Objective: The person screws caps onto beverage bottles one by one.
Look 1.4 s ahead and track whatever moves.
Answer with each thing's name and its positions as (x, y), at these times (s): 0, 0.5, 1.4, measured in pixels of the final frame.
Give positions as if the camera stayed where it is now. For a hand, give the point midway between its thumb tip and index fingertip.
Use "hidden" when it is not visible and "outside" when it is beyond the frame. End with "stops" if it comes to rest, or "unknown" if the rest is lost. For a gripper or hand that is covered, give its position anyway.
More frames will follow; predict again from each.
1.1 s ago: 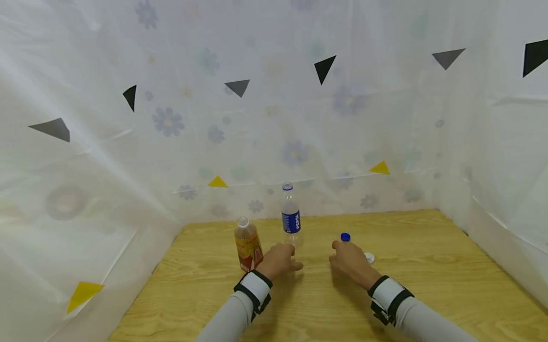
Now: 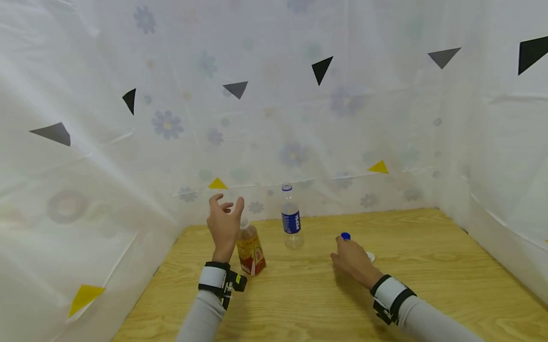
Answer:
left hand: (235, 197) (246, 221) (252, 233)

